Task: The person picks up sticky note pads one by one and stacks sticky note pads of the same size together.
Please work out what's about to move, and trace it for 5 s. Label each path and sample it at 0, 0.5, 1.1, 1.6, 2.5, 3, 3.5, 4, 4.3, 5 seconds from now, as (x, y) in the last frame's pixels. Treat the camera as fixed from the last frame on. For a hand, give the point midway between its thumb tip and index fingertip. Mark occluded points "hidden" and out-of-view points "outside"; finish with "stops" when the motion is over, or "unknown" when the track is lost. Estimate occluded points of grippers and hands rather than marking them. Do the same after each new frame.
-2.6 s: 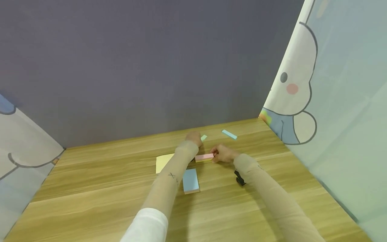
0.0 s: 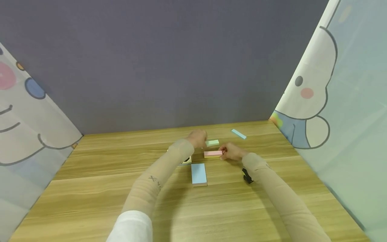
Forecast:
narrow green sticky note pad: (212, 143) (213, 146) (214, 149) stops
left hand: (204, 147) (205, 150) (208, 151) (209, 153) (209, 154) (209, 155) (209, 155) (209, 155) (209, 155) (207, 158)

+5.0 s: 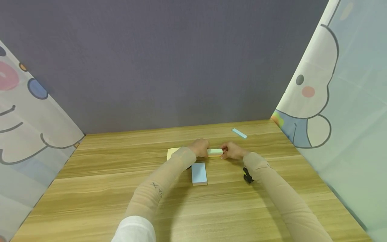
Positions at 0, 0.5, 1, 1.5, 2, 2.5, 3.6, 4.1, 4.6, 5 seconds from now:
right hand: (221, 155) (221, 155) (221, 155) (220, 155) (224, 154) (246, 137) (245, 137) (245, 141) (243, 144) (240, 137)

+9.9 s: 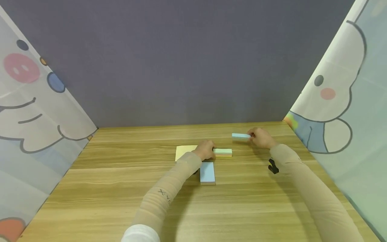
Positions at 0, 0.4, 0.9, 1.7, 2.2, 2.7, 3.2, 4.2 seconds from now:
narrow blue sticky note pad: (241, 136) (237, 136) (231, 139) (225, 147) (223, 148) (222, 149) (222, 149) hidden
right hand: (250, 138) (246, 138) (240, 141) (233, 149) (231, 150) stops

